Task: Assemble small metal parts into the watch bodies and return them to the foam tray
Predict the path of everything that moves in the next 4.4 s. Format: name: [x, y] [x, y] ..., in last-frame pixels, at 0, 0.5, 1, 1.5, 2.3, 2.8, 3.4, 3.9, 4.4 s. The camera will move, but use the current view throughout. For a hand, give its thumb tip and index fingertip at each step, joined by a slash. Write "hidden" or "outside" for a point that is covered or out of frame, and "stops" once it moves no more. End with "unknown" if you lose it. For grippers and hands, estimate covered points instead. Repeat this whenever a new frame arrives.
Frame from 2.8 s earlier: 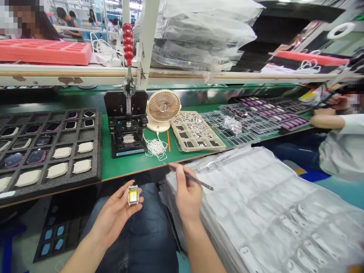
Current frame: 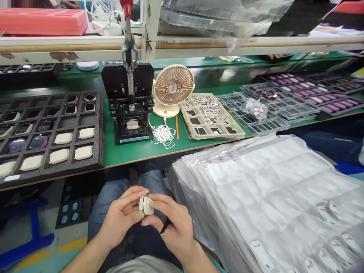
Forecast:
black tweezers: [166, 225] [157, 233] [157, 237] [156, 210] [158, 190] [239, 128] [220, 115] [216, 117] [155, 227]
cream watch body: [146, 206] [143, 204] [143, 205] [141, 198] [141, 193] [146, 199] [132, 202] [140, 194] [134, 203]
cream watch back cover: [148, 206] [146, 204] [144, 205] [142, 198] [141, 193] [146, 199] [132, 202] [140, 194] [134, 203]
left hand: [143, 211]/[145, 194] [141, 211]/[143, 192] [142, 213]/[142, 193] [138, 196]/[138, 187] [143, 194]/[142, 187] [146, 198]/[148, 188] [133, 202]/[133, 196] [139, 196]/[139, 190] [138, 203]/[140, 198]
right hand: [144, 222]/[149, 205] [148, 215]/[143, 199] [151, 214]/[144, 206] [143, 206]/[145, 196] [149, 190]/[151, 212] [233, 133]/[231, 135] [214, 115]/[216, 115] [213, 123]/[205, 118] [148, 206]/[145, 207]

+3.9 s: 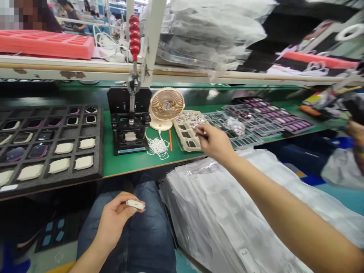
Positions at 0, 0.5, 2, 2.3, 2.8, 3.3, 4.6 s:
black tweezers: [200, 133] [151, 234] hidden hidden hidden hidden hidden
cream watch body: [135, 204] [128, 214] [133, 215] [130, 158] [118, 143] [119, 141] hidden
cream watch body: [131, 136] [131, 136] [131, 136] [131, 136] [131, 136] [131, 140] [92, 170]
cream watch back cover: [135, 204] [128, 214] [133, 215] [130, 158] [118, 143] [119, 141] hidden
left hand: [135, 206]/[134, 200] [134, 213]/[136, 207] [134, 211]/[142, 209] [128, 158]/[135, 155] [119, 145]/[122, 141] [119, 144]/[124, 137] [134, 149]/[132, 137]
right hand: [198, 138]/[191, 133] [145, 214]/[142, 216] [138, 218]/[132, 205] [150, 118]/[147, 108] [134, 143]/[132, 142] [138, 145]/[130, 137] [100, 180]/[101, 163]

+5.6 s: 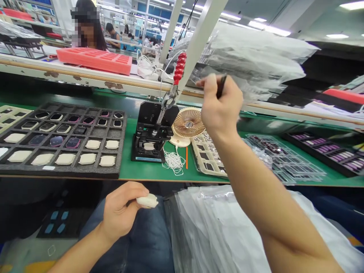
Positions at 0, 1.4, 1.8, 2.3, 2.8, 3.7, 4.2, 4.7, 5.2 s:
black tweezers: [221, 86] hidden hidden hidden hidden [185, 170] [185, 184] [176, 219] [185, 246]
cream watch body: [147, 201] [135, 202] [90, 160] [117, 131] [115, 134] stops
cream watch body: hidden hidden hidden hidden [47, 114] [53, 119] [125, 191] [139, 210] [140, 211]
red press lever handle: [180, 67] [166, 119] [167, 118] [167, 118] [168, 118] stops
left hand: [144, 198]/[149, 195] [135, 204]/[135, 200] [91, 162]/[94, 155] [113, 134]/[120, 133] [55, 115]/[54, 115] [57, 119]/[61, 113] [129, 186]/[133, 176] [144, 203]/[149, 194] [146, 206]/[150, 195]
right hand: [207, 77]/[197, 89] [164, 124]/[159, 117] [164, 123]/[160, 116] [165, 123]/[160, 116] [164, 123]/[161, 114] [174, 166]/[178, 173] [172, 182]/[161, 182] [152, 215]/[144, 210] [157, 227]/[145, 217]

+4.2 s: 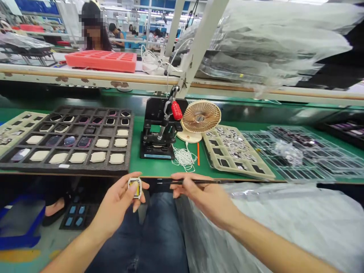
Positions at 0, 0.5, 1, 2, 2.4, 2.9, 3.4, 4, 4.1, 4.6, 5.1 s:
black tweezers: [196, 181] [187, 217] [198, 246] [206, 170] [208, 153] [243, 149] [246, 144] [236, 149] [238, 150] [240, 166] [184, 247]
cream watch body: [135, 188] [149, 207] [150, 208] [158, 192] [157, 195] [157, 207] [158, 217] [157, 221] [155, 221] [173, 216] [177, 232]
left hand: [138, 183]/[142, 174] [154, 200]/[158, 191] [156, 203]/[160, 192] [162, 188]/[163, 181] [162, 193]/[162, 184] [158, 205]/[158, 192] [157, 213]/[157, 204] [157, 216]/[156, 204] [156, 218]/[154, 201] [173, 209]/[172, 202] [180, 219]/[183, 231]
right hand: [182, 179]/[171, 179] [162, 212]/[153, 208] [168, 225]/[155, 214] [181, 179]/[175, 179] [191, 154]/[193, 160] [238, 151]/[245, 154] [239, 152]/[243, 150] [235, 154]/[237, 150] [235, 154]/[238, 150] [224, 165]/[218, 159] [183, 224]/[178, 231]

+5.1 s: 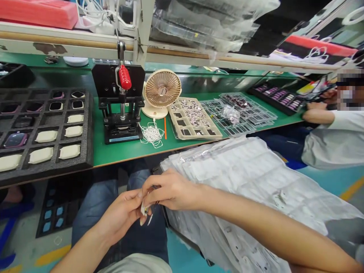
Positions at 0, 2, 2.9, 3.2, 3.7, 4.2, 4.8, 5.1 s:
black tweezers: [151, 217] [314, 201] [156, 192] [157, 198] [163, 219] [158, 234] [146, 217] [148, 221]
cream watch back cover: hidden hidden [151, 186] [150, 185] [145, 204] [142, 205] [139, 205] [139, 204]
right hand: [150, 197]/[145, 205] [311, 200]/[308, 197] [156, 194]/[153, 188] [155, 195]/[153, 187] [156, 216]/[148, 206] [157, 216]/[144, 210] [144, 217]/[148, 212] [145, 213]/[150, 216]

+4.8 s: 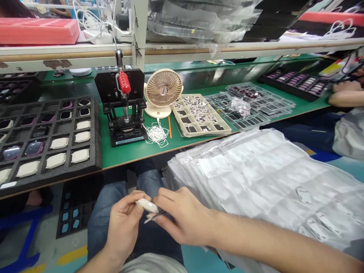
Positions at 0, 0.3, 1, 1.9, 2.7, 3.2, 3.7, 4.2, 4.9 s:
black tweezers: [155, 216] [157, 220] [168, 127] hidden [130, 147] [120, 86] [105, 5] [128, 67] [153, 139]
cream watch body: hidden hidden hidden [127, 128] [124, 135] [63, 128] stops
cream watch body: [147, 206] [147, 205] [139, 169] [129, 144] hidden hidden hidden hidden hidden
cream watch back cover: hidden hidden hidden [127, 128] [124, 135] [63, 128] stops
cream watch back cover: [148, 205] [147, 204] [139, 168] [129, 144] hidden hidden hidden hidden hidden
red press lever handle: [124, 83] [124, 83] [124, 83] [124, 83] [124, 83] [124, 83] [112, 37] [120, 80] [122, 82]
left hand: [142, 203]/[141, 196] [147, 203]/[147, 196] [136, 169]/[143, 165] [129, 147]/[131, 142] [135, 134]/[132, 128] [131, 135]/[132, 125] [127, 137]/[129, 126] [94, 189]/[106, 179] outside
right hand: [153, 216]/[157, 211] [154, 212]/[159, 215] [151, 122]/[148, 133] [131, 132]/[126, 128] [121, 141]/[112, 133] [57, 125]/[57, 125] outside/[109, 27] [127, 99]/[107, 83] [144, 124]/[141, 150]

